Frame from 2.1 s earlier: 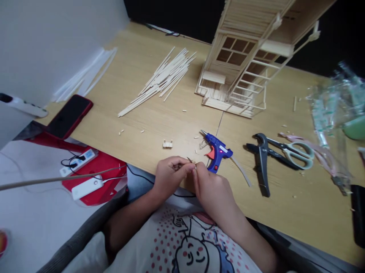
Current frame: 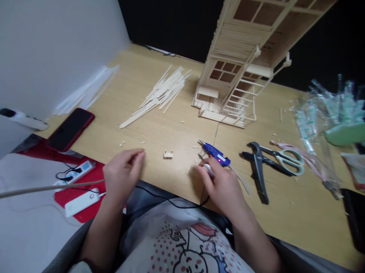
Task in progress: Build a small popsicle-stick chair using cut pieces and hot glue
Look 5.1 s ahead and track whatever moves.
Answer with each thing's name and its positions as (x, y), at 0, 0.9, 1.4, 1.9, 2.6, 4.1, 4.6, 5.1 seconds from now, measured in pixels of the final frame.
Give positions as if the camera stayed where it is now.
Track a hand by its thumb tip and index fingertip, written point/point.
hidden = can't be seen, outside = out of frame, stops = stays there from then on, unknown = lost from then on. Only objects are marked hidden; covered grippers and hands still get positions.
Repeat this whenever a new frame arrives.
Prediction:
smartphone in a red case: (71, 130) (78, 122) (74, 129) (77, 141) (124, 134) (77, 128) (69, 126) hidden
white craft knife: (207, 168) (215, 171) (216, 172) (161, 182) (150, 181) (183, 195) (184, 194) (182, 188)
left hand: (143, 155)/(144, 152) (86, 132)/(61, 114) (83, 144)/(57, 127) (93, 152)/(68, 142) (134, 154)/(105, 136) (97, 143)/(64, 134) (87, 140)/(66, 132) unknown
right hand: (199, 168)/(199, 167) (206, 169)/(207, 172) (207, 171)/(208, 174) (160, 175)/(160, 185) (155, 173)/(157, 139) (181, 187)/(181, 162) (181, 187)/(181, 162) (181, 184)/(180, 160)

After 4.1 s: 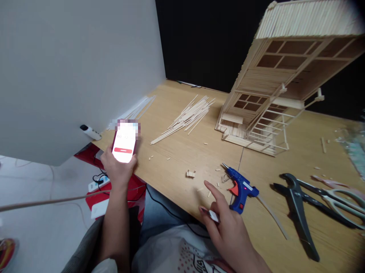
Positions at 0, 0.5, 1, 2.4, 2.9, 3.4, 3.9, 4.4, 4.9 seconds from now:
smartphone in a red case: (125, 141) (119, 139) hidden (123, 133) stops
white craft knife: (212, 215) (212, 215) (211, 211) (240, 202) (225, 204) (210, 206) stops
left hand: (135, 154)/(115, 144) (128, 151)/(114, 143) unknown
right hand: (205, 209)/(206, 183) (206, 208)/(206, 183) (205, 205)/(205, 180) (232, 200)/(232, 195) (224, 207)/(221, 200) (209, 207)/(212, 206) (216, 190)/(211, 193) (214, 198)/(209, 201) (222, 202)/(217, 202)

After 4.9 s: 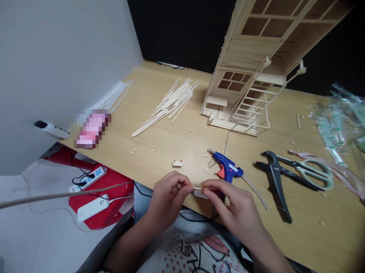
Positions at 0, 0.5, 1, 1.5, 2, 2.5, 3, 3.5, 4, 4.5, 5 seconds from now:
blue hot glue gun: (226, 165) (226, 165) (226, 165) (227, 165) (239, 165) (221, 190) (211, 197) (210, 198) (215, 200) stops
short wooden stick piece: (197, 189) (199, 189) (196, 186) (191, 180) (170, 171) (167, 167) (165, 172) (165, 173) (165, 171) (169, 174) (170, 174)
left hand: (191, 184)/(189, 190) (194, 187)/(193, 190) (193, 190)/(198, 188) (190, 178)/(190, 180) (172, 170)/(167, 169) (169, 168)/(168, 168) (167, 172)/(166, 174) (168, 174)/(166, 174) (167, 172)/(167, 173) (175, 179)/(173, 176) (176, 179)/(174, 178)
right hand: (208, 190)/(203, 190) (206, 191)/(202, 193) (200, 187)/(198, 190) (222, 177)/(231, 184) (235, 181)/(236, 181) (220, 204)/(205, 203) (200, 206)/(194, 207) (199, 207)/(196, 210) (202, 208)/(199, 211) (197, 207)/(203, 212) (198, 207)/(202, 209)

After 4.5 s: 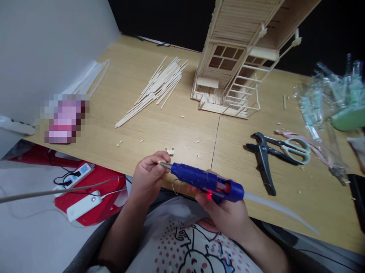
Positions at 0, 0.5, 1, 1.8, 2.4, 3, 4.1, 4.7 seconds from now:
blue hot glue gun: (207, 183) (208, 184) (218, 181) (237, 182) (246, 186) stops
short wooden stick piece: (160, 163) (160, 163) (157, 159) (168, 144) (169, 146) (170, 147) (174, 149) (173, 148)
left hand: (167, 168)/(164, 165) (168, 168)/(166, 167) (161, 161)/(157, 160) (172, 145)/(167, 144) (174, 145)/(168, 143) (175, 147)/(169, 144) (177, 147)/(171, 147) (174, 147)/(169, 147)
right hand: (191, 194)/(198, 197) (192, 194)/(196, 195) (202, 191)/(198, 193) (233, 186)/(218, 187) (243, 192)/(226, 191) stops

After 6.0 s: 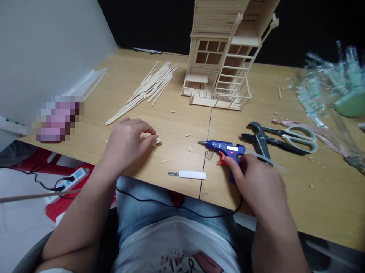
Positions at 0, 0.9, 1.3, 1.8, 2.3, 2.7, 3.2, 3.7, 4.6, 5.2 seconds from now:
left hand: (158, 135)/(154, 138) (155, 135)/(154, 136) (155, 134)/(153, 135) (154, 135)/(153, 135) (156, 135)/(154, 127) (152, 142)/(149, 137) (151, 139)/(153, 138) stops
right hand: (225, 156)/(237, 165) (157, 138)/(157, 136) (156, 144)/(156, 140) (157, 142)/(156, 140) (156, 143)/(156, 135) (155, 135)/(154, 132) (154, 134)/(152, 136) (154, 133)/(153, 137) (158, 132)/(156, 136) (165, 142)/(165, 143)

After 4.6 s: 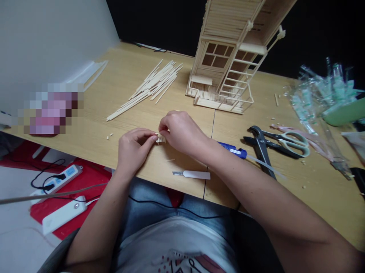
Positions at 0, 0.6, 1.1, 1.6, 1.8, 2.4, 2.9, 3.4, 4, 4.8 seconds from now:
miniature wooden stick chair: (160, 139) (161, 138) (146, 131) (158, 127) (168, 131) (181, 143) (161, 135) (154, 135) (157, 137) (157, 137)
short wooden stick piece: (159, 134) (160, 132) (141, 124) (152, 118) (161, 121) (174, 132) (158, 128) (152, 131) (156, 131) (157, 132)
left hand: (158, 136)/(157, 136) (157, 135)/(156, 136) (144, 131)/(141, 129) (155, 128)/(149, 126) (169, 131)/(158, 128) (181, 145)/(171, 141) (159, 136)/(156, 137) (152, 136)/(148, 134) (157, 135)/(154, 136) (158, 142)/(154, 138)
right hand: (165, 130)/(161, 135) (170, 140)/(170, 142) (230, 141)/(231, 150) (331, 174)/(346, 172) (323, 165)/(315, 166) (206, 153)/(205, 153) (204, 160)/(199, 163) (205, 171)/(198, 173) (204, 175)/(198, 177) (202, 178)/(195, 179)

